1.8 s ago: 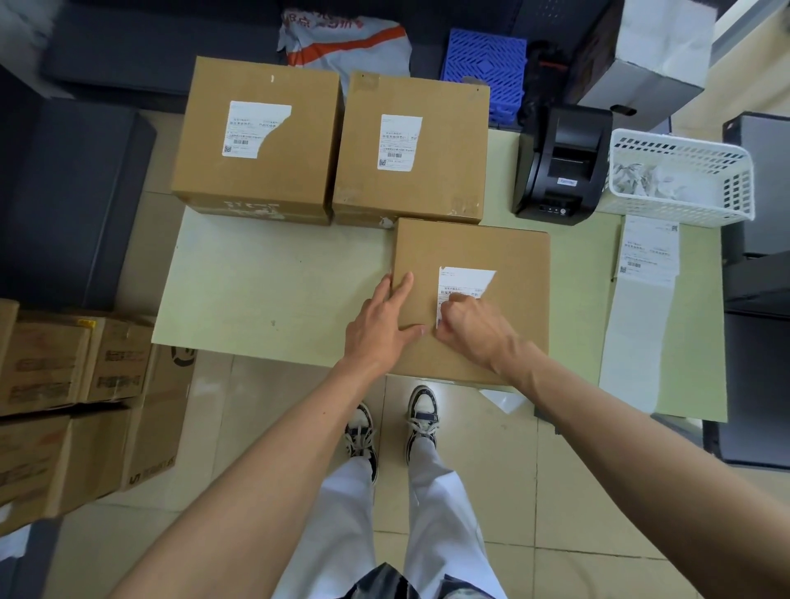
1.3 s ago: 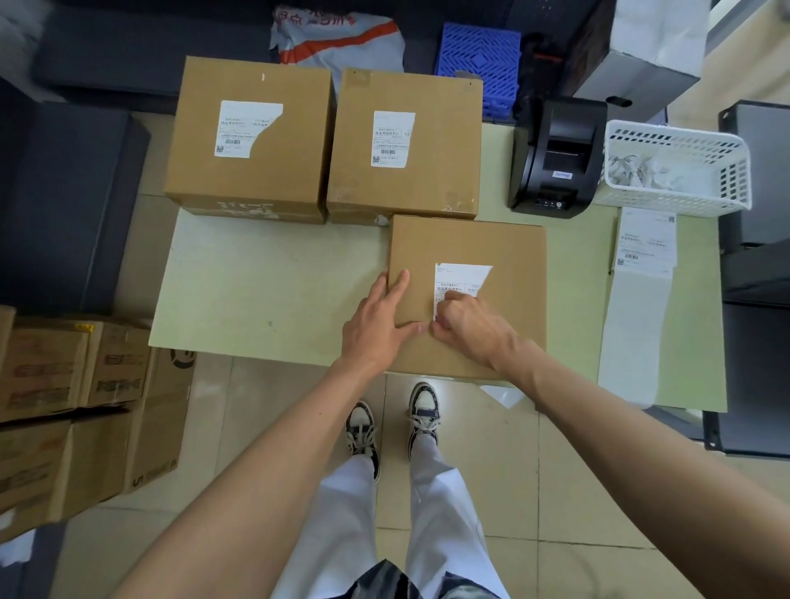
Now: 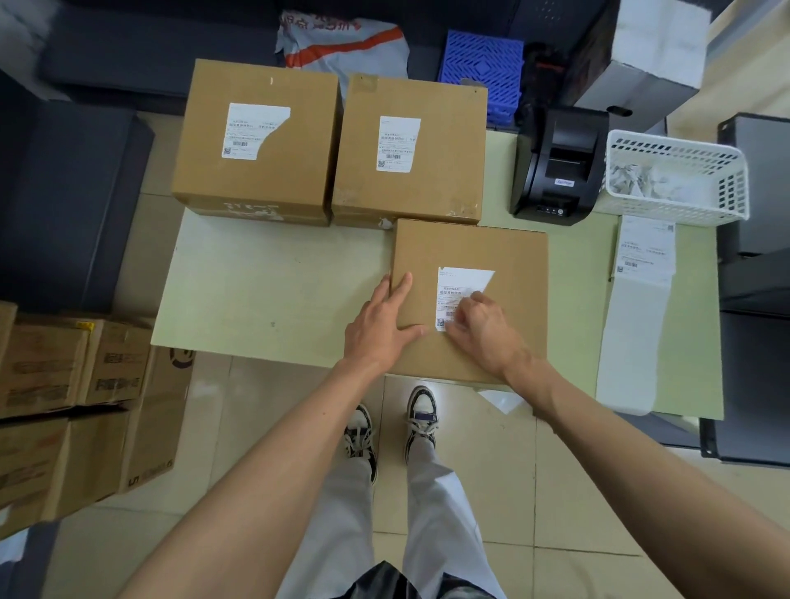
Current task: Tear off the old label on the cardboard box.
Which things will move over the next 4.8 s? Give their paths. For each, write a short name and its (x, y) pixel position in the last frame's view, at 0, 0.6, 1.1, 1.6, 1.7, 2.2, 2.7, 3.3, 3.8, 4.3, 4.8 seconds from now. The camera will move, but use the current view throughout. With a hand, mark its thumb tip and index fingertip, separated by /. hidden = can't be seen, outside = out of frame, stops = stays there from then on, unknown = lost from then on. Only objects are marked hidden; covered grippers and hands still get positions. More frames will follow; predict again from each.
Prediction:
torn old shipping label: (459, 293) (459, 293) (461, 292) (460, 291) (460, 292) (459, 292) (459, 295) (460, 291) (471, 284) (481, 274) (563, 202)
right hand: (449, 322)/(463, 328) (447, 326)/(456, 332) (435, 322)/(447, 325) (442, 322)/(451, 327) (445, 320)/(449, 325) (441, 323)/(460, 322) (466, 306)/(475, 317) (474, 296)/(483, 306) (494, 270)/(502, 279) (510, 257)/(516, 266) (583, 213)/(591, 228)

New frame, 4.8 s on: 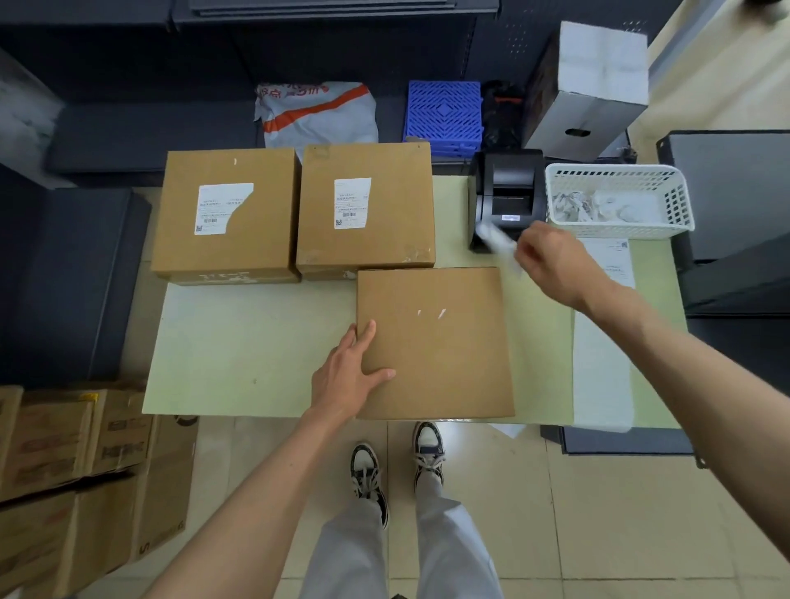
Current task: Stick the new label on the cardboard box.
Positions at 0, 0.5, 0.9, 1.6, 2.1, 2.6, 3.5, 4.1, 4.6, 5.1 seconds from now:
torn old shipping label: (500, 242) (474, 256) (497, 214) (528, 211) (579, 200) (549, 226) (620, 199) (615, 194) (632, 212) (632, 212)
left hand: (394, 368)/(367, 317) (424, 310)/(407, 275) (518, 234)/(502, 183) (521, 189)/(561, 185) (582, 208)/(603, 166) (579, 227)/(543, 228) (668, 180)/(670, 176) (574, 239)/(578, 245) (574, 295)/(572, 296) (577, 302)/(576, 298)
right hand: (518, 251)/(527, 264) (498, 281)/(504, 291) (535, 243)/(548, 259) (557, 196)/(555, 194) (594, 202)/(592, 222) (582, 221)/(567, 245) (664, 185)/(661, 192) (648, 180)/(637, 185) (607, 280)/(613, 284) (591, 300)/(596, 295)

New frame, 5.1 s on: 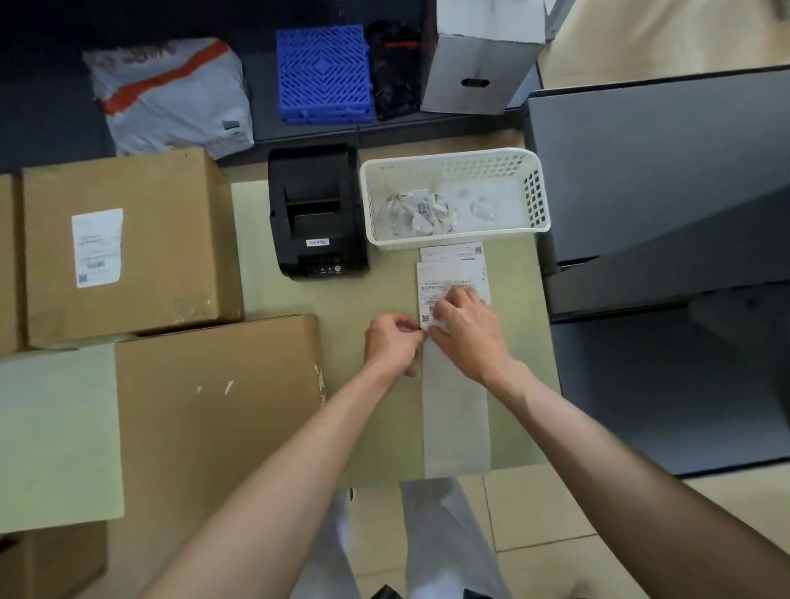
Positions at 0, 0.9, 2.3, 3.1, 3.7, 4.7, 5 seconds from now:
new white shipping label: (449, 293) (450, 296) (450, 297) (469, 286) (493, 266) (416, 273) (279, 312)
long white label backing strip: (456, 389) (460, 388) (459, 389) (462, 374) (452, 371) (447, 380) (447, 380)
left hand: (422, 331)/(420, 327) (431, 333)/(431, 325) (423, 320)/(427, 323) (428, 315)/(430, 316) (416, 324)/(420, 327) (394, 255)/(407, 287) (267, 302)/(273, 325)
right hand: (436, 328)/(442, 321) (433, 324)/(442, 324) (446, 311)/(452, 320) (511, 266)/(516, 279) (536, 236)/(534, 250) (437, 282)/(450, 291) (326, 331)/(312, 337)

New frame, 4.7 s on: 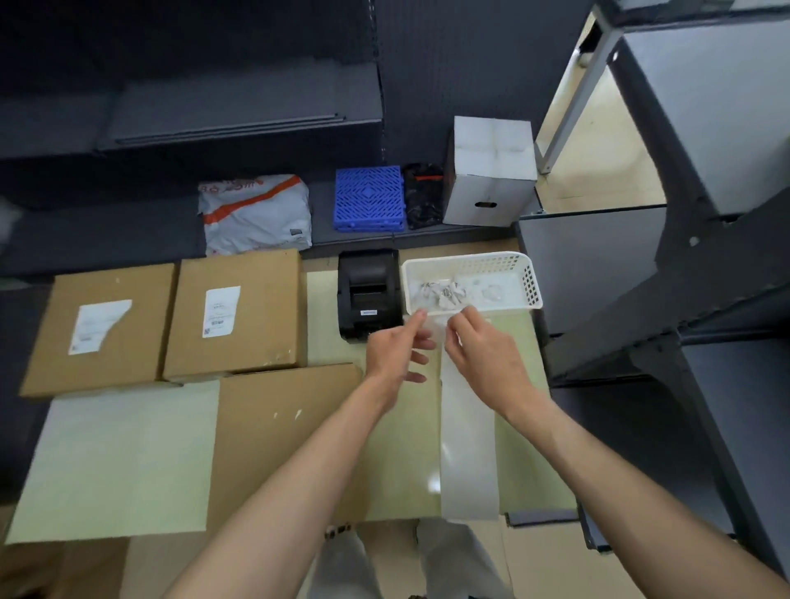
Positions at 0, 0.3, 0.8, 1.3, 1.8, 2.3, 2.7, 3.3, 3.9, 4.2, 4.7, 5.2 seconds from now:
new white shipping label: (438, 326) (358, 340) (253, 397) (253, 435) (280, 439) stops
left hand: (424, 315)/(432, 337) (349, 336)/(349, 352) (223, 404)/(228, 408) (217, 442)/(221, 447) (248, 440)/(250, 452) (249, 441)/(250, 452) (252, 443)/(245, 454) (250, 452)/(273, 406) (241, 453)/(253, 411) (246, 496)/(268, 455) (216, 518)/(247, 474) (235, 483)/(249, 443)
right hand: (452, 333)/(460, 338) (381, 358)/(375, 356) (267, 395)/(287, 384) (282, 427)/(279, 436) (310, 429)/(307, 434) (311, 429)/(309, 434) (309, 429)/(312, 433) (304, 450)/(295, 417) (314, 448)/(318, 414) (293, 506)/(284, 461) (319, 507)/(313, 466) (306, 479)/(320, 445)

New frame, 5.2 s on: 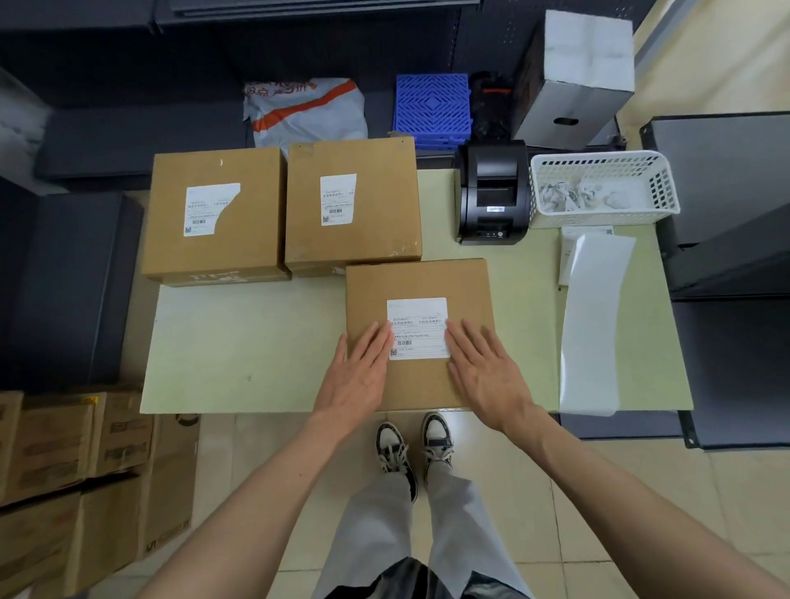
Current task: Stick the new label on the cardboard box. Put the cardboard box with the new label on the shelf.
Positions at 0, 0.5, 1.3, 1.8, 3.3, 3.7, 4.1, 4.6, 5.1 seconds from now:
flat brown cardboard box: (421, 333) (421, 333) (421, 333) (425, 334) hidden hidden hidden outside outside
new white shipping label: (417, 329) (417, 329) (417, 329) (421, 331) hidden hidden hidden outside outside
left hand: (378, 363)/(387, 328) (381, 343)/(389, 309) (376, 362)/(366, 326) (388, 343)/(346, 316) unknown
right hand: (454, 361)/(456, 335) (453, 338)/(453, 314) (463, 361)/(473, 334) (471, 326)/(498, 314) unknown

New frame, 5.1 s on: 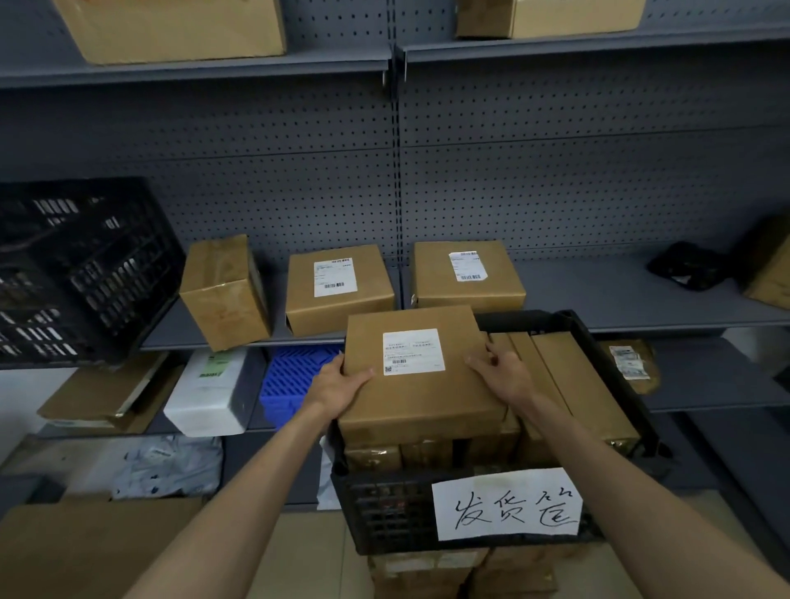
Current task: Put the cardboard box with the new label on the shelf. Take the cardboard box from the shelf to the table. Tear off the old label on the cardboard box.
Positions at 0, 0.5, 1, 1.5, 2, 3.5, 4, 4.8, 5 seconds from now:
left hand: (378, 366)/(357, 359) (498, 336)/(485, 316) outside unknown
right hand: (467, 353)/(476, 343) (563, 353)/(571, 346) outside unknown

